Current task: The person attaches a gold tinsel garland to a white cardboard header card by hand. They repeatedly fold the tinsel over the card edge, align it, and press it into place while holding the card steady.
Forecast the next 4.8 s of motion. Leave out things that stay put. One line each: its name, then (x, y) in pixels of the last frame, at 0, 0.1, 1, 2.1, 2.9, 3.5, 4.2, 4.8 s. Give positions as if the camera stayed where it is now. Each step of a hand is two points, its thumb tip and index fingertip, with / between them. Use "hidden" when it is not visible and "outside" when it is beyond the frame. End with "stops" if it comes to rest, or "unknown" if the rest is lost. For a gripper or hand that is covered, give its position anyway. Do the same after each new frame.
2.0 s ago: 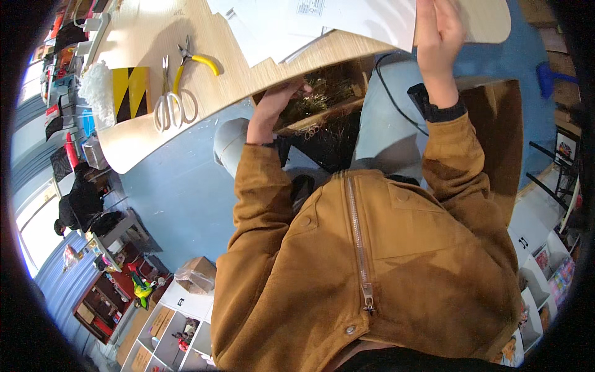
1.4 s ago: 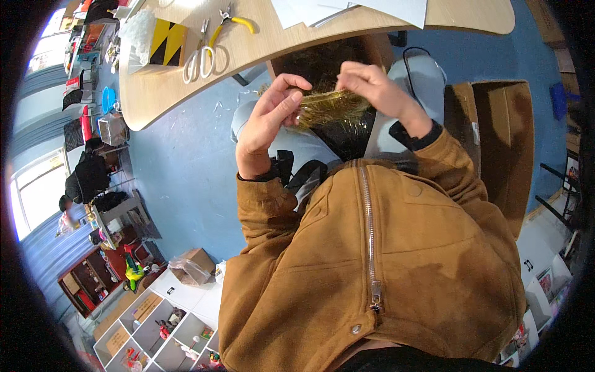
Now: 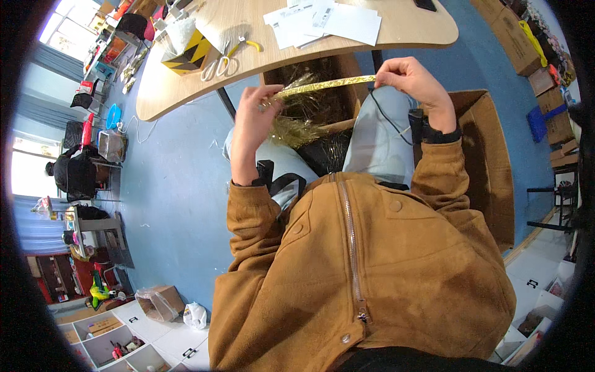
gold tinsel garland: (302, 110) (307, 122) (323, 105) (315, 72) (309, 73) (317, 74) (317, 77) (326, 70)
white cardboard header card: (346, 22) (346, 22) (346, 22) (339, 28) (320, 53) (325, 53) (325, 51) (313, 46)
left hand: (284, 100)/(278, 84) (308, 102)/(304, 78) (324, 100)/(330, 90) (309, 79)/(311, 79) (310, 77)/(312, 79) (316, 82)/(319, 83) (316, 84)/(319, 85) (325, 87)/(321, 77)
right hand: (373, 76)/(375, 85) (356, 88)/(357, 94) (328, 94)/(330, 94) (374, 54)/(371, 44) (352, 93)/(343, 64) (328, 85)/(319, 70) (329, 86)/(319, 69) (336, 78)/(325, 59)

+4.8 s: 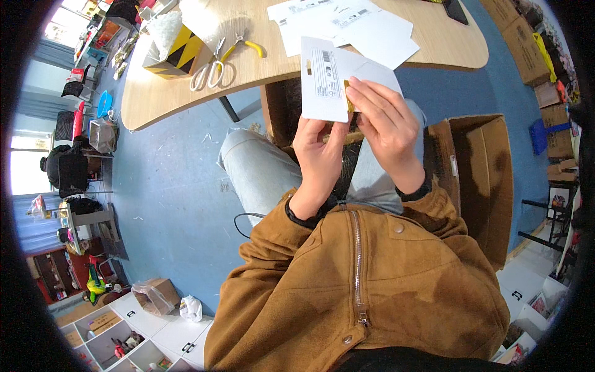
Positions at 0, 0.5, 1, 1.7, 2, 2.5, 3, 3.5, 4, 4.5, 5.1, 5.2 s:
gold tinsel garland: (349, 98) (359, 100) (348, 107) (348, 128) (363, 143) (385, 140) (373, 137) (381, 142) (383, 130) (346, 62) (366, 85) (368, 87)
white cardboard header card: (344, 79) (384, 89) (372, 107) (347, 134) (360, 143) (387, 145) (376, 142) (386, 145) (390, 135) (355, 68) (371, 87) (372, 89)
left hand: (343, 117)/(340, 104) (312, 116)/(309, 107) (310, 120)/(306, 120) (328, 129)/(326, 114) (345, 120)/(344, 116) (358, 114)/(356, 106) (354, 115)/(360, 112) (352, 117)/(359, 115) (344, 111)/(350, 116) (312, 95)/(314, 103) (335, 107)/(334, 113) (337, 108)/(336, 113)
right hand: (360, 110)/(351, 88) (425, 102)/(418, 90) (414, 100)/(404, 93) (382, 115)/(367, 104) (374, 132)/(354, 115) (372, 124)/(351, 110) (375, 118)/(351, 115) (371, 136)/(346, 109) (387, 117)/(349, 117) (397, 102)/(398, 94) (373, 94)/(402, 61) (371, 95)/(401, 63)

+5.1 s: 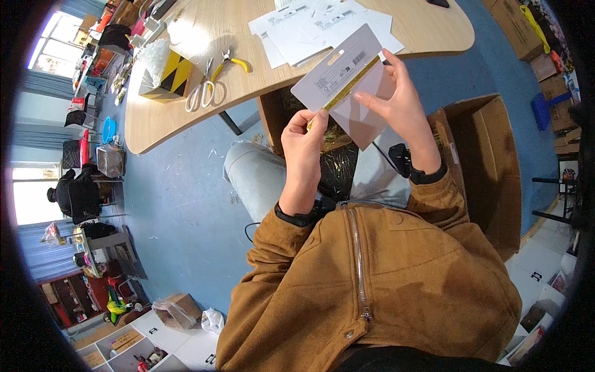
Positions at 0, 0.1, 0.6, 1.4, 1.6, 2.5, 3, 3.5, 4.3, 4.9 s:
gold tinsel garland: (350, 86) (352, 87) (356, 90) (354, 90) (348, 86) (346, 117) (347, 112) (341, 110) (317, 122) (323, 114)
white cardboard header card: (351, 87) (353, 89) (357, 91) (354, 91) (349, 88) (334, 98) (366, 104) (356, 104) (358, 87) (354, 79)
left hand: (322, 111)/(322, 117) (324, 112)/(324, 117) (327, 114)/(326, 117) (324, 112)/(324, 118) (319, 110)/(320, 120) (334, 131)/(332, 127) (319, 124)/(310, 121) (320, 123)/(319, 125) (300, 101)/(304, 100) (312, 93)/(312, 95)
right hand: (358, 94)/(384, 56) (356, 95)/(384, 58) (355, 95)/(383, 60) (356, 93)/(384, 61) (362, 96)/(381, 63) (367, 110)/(364, 97) (406, 88)/(403, 81) (392, 80)/(389, 71) (385, 70)/(378, 64) (386, 61)/(378, 55)

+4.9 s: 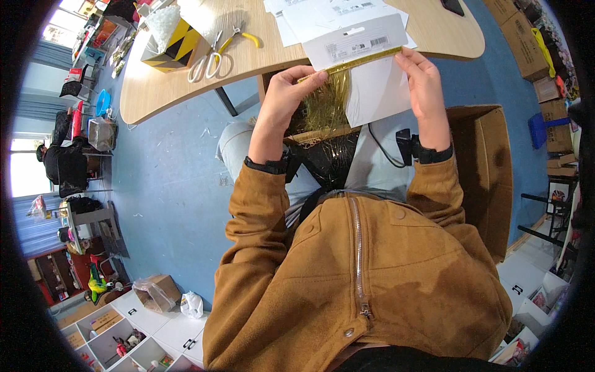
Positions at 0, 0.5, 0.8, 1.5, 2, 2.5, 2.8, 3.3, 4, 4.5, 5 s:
gold tinsel garland: (330, 98) (336, 45) (350, 59) (360, 78) (356, 90) (346, 88) (354, 105) (358, 97) (362, 107) (352, 112) (361, 100)
white cardboard header card: (366, 67) outside outside (367, 24) (355, 38) (334, 35) (342, 55) (366, 50) (364, 58) (341, 62) (373, 53)
left hand: (323, 75)/(322, 78) (329, 2)/(327, 3) (355, 10)/(357, 4) (321, 52)/(313, 48) (322, 65)/(319, 66) (329, 66)/(327, 67) (356, 81)/(357, 72) (318, 79)/(317, 75) (330, 85)/(326, 86) (355, 91)/(355, 82) (323, 84)/(321, 79)
right hand: (399, 54)/(392, 47) outside (368, 1)/outside (415, 28)/(406, 25) (398, 37)/(388, 37) (378, 55)/(380, 43) (365, 75)/(363, 67) (408, 60)/(401, 56) (408, 61)/(401, 58) (361, 88)/(361, 74) (411, 66)/(405, 65)

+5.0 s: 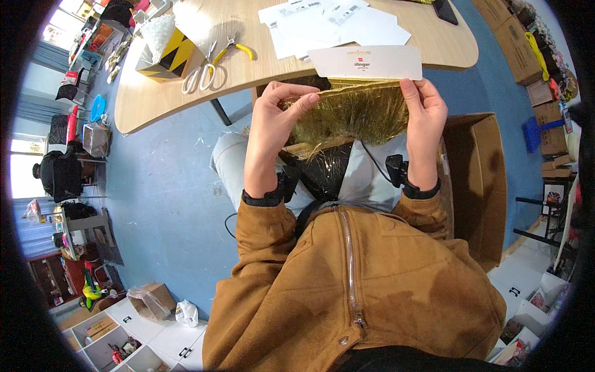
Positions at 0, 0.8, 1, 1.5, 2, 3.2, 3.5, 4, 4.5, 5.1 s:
gold tinsel garland: (353, 113) (356, 123) (333, 108) (347, 130) (354, 119) (344, 127) (349, 128) (356, 118) (359, 124) (359, 127)
white cardboard header card: (366, 66) (360, 74) (332, 61) (333, 79) (364, 73) (354, 76) (333, 79) (365, 68) (362, 73) (359, 73)
left hand: (316, 98)/(314, 92) (322, 99)/(319, 99) (317, 89)/(314, 91) (343, 107)/(344, 96) (314, 98)/(312, 94) (344, 105)/(341, 97) (346, 107)/(348, 95) (313, 100)/(308, 92) (324, 102)/(319, 97) (325, 99)/(321, 100)
right hand: (404, 79)/(397, 78) (405, 74)/(395, 74) (383, 84)/(379, 76) (362, 94)/(360, 92) (408, 80)/(400, 81) (358, 107)/(364, 84) (367, 102)/(367, 85) (409, 89)/(406, 74) (408, 91)/(403, 77) (402, 92)/(395, 79)

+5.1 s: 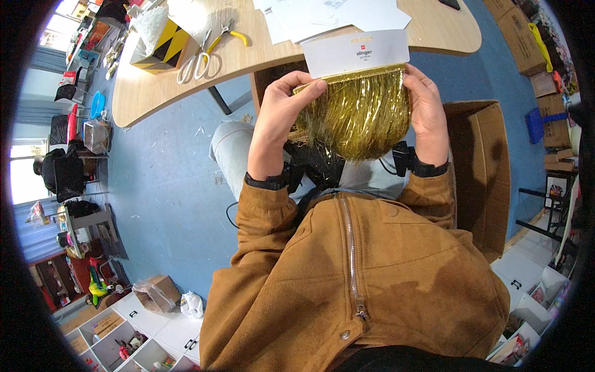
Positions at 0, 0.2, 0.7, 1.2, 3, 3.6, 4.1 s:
gold tinsel garland: (358, 112) (357, 111) (358, 107) (326, 81) (358, 108) (367, 100) (361, 104)
white cardboard header card: (357, 56) (356, 54) (352, 52) (303, 32) (365, 54) (374, 48) (374, 51)
left hand: (322, 82)/(318, 84) (319, 80)/(313, 83) (313, 75)/(309, 82) (285, 67)/(285, 73) (314, 89)/(301, 79) (313, 101)/(304, 97) (310, 93)/(305, 93)
right hand: (403, 76)/(395, 63) (401, 76)/(393, 63) (397, 72)/(392, 55) (355, 138)/(354, 115) (411, 74)/(411, 61) (416, 73)/(418, 60) (419, 75)/(422, 63)

